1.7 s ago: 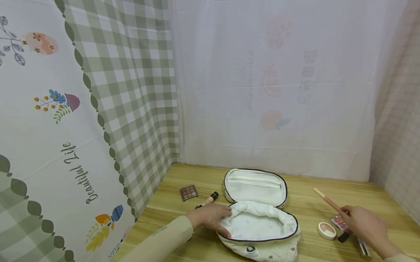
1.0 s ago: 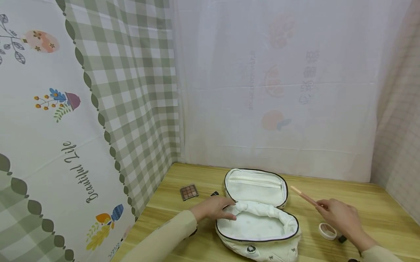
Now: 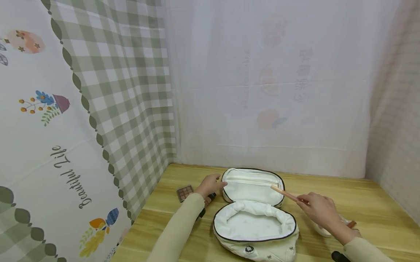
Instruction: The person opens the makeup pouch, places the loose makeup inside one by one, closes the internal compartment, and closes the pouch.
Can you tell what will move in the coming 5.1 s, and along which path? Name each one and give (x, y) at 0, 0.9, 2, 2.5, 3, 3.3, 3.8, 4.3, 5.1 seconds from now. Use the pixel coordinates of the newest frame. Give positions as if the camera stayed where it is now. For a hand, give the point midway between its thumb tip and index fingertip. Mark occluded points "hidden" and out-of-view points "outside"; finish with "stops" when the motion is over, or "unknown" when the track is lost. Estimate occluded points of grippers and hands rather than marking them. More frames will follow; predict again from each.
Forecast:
slim pink cosmetic stick with gold cap: (287, 195) (285, 195) (278, 194) (272, 191) (269, 197) (268, 197) (266, 193) (263, 186) (257, 188)
left hand: (228, 180) (230, 173) (240, 173) (241, 173) (237, 177) (236, 178) (236, 176) stops
right hand: (302, 203) (301, 204) (293, 201) (288, 197) (284, 201) (283, 201) (283, 197) (280, 189) (273, 190)

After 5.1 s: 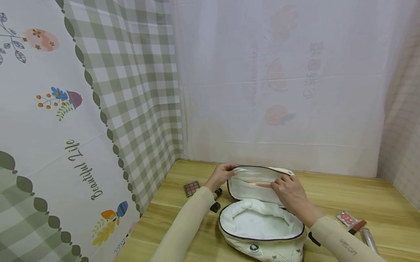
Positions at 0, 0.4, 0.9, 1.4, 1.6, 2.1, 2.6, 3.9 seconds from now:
slim pink cosmetic stick with gold cap: (264, 185) (263, 186) (261, 198) stops
right hand: (279, 187) (276, 189) (279, 191) (278, 192) (279, 192) (282, 193) (289, 193) (365, 218)

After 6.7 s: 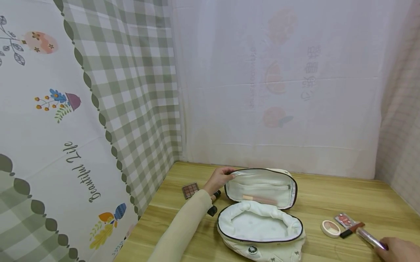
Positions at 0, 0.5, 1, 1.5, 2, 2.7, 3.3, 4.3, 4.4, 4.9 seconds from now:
shiny silver cosmetic tube: hidden hidden (357, 222) (332, 208) (314, 202) (290, 195) (273, 187) (261, 188) (258, 193) (258, 195)

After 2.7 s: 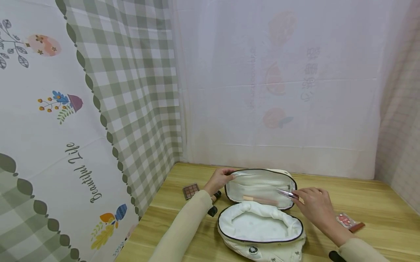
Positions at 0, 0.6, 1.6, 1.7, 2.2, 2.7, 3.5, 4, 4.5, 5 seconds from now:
shiny silver cosmetic tube: (290, 195) (273, 187) (261, 189) (258, 194) stops
right hand: (298, 199) (282, 190) (269, 190) (269, 191) (269, 192) (293, 194) (346, 206) (368, 224) (365, 228) (364, 230)

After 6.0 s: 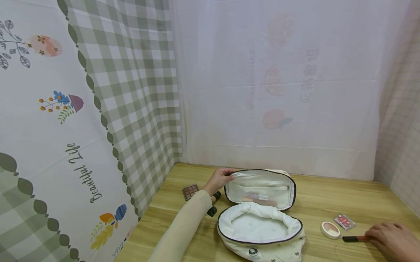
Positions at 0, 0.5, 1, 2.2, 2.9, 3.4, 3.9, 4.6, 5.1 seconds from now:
red-brown lip gloss with black cap: (358, 239) (357, 233) (349, 222) (310, 202) (285, 191) (273, 187) (264, 185) (261, 186) (256, 193)
right hand: (375, 243) (378, 240) (369, 230) (327, 209) (302, 197) (289, 191) (279, 188) (269, 189) (272, 189)

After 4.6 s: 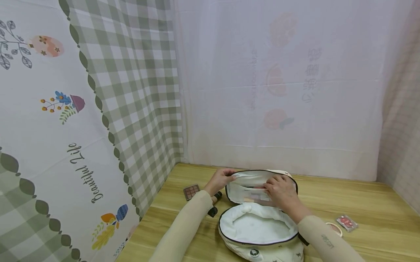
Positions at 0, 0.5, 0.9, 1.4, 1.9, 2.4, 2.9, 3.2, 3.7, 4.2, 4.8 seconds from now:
red-brown lip gloss with black cap: (262, 186) (258, 193) stops
left hand: (242, 177) (242, 177) (242, 177) (242, 177) (242, 177) (241, 177) (241, 175) (239, 175) (232, 178) (216, 183) (200, 208)
right hand: (270, 190) (273, 190) (284, 184) (296, 180) (297, 181) (298, 186) (299, 189) stops

